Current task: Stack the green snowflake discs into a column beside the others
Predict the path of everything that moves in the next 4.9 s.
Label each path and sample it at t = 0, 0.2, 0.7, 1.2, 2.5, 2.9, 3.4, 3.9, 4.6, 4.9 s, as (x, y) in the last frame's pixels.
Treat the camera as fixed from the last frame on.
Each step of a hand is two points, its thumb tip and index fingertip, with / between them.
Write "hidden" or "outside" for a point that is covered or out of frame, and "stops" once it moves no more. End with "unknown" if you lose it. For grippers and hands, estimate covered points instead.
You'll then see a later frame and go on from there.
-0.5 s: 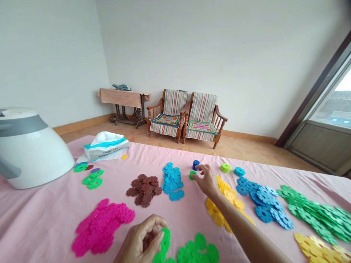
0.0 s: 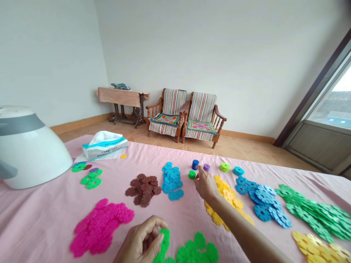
green snowflake disc: hidden hidden hidden hidden hidden hidden (171, 247) (195, 180) (193, 173) (192, 173)
left hand: (166, 235)/(167, 234) (166, 235)/(168, 233) (166, 236)/(168, 234) (165, 233)/(166, 231) (168, 236)/(168, 235) (172, 245)/(172, 241) (172, 247)/(164, 252) (167, 230)/(165, 243) stops
right hand: (199, 179)/(196, 168) (199, 179)/(196, 168) (198, 178)/(193, 168) (191, 199)/(185, 193) (209, 247)/(203, 239) (197, 243)/(192, 241) (174, 257)/(166, 248) (193, 185)/(195, 179) (192, 174)/(194, 171) (195, 188)/(194, 187)

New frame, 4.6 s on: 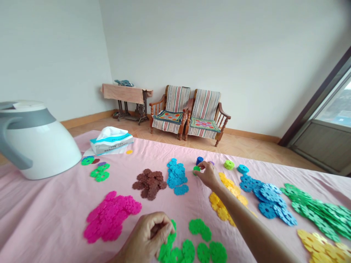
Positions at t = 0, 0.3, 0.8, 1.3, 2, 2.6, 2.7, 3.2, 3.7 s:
green snowflake disc: (194, 226) (194, 226) (194, 227) (203, 172) (197, 169) (198, 169) (198, 169) (198, 169) hidden
green snowflake disc: (200, 224) (200, 224) (200, 224) (200, 224) (200, 224) (200, 224) (198, 226) (201, 176) (197, 168)
right hand: (196, 170)/(198, 168) (200, 184)/(199, 183) (200, 234)/(194, 228) (203, 176)/(204, 172) (198, 170)/(200, 167) (208, 240)/(202, 225) (206, 238)/(201, 225) (202, 179)/(203, 176) (198, 170)/(200, 168)

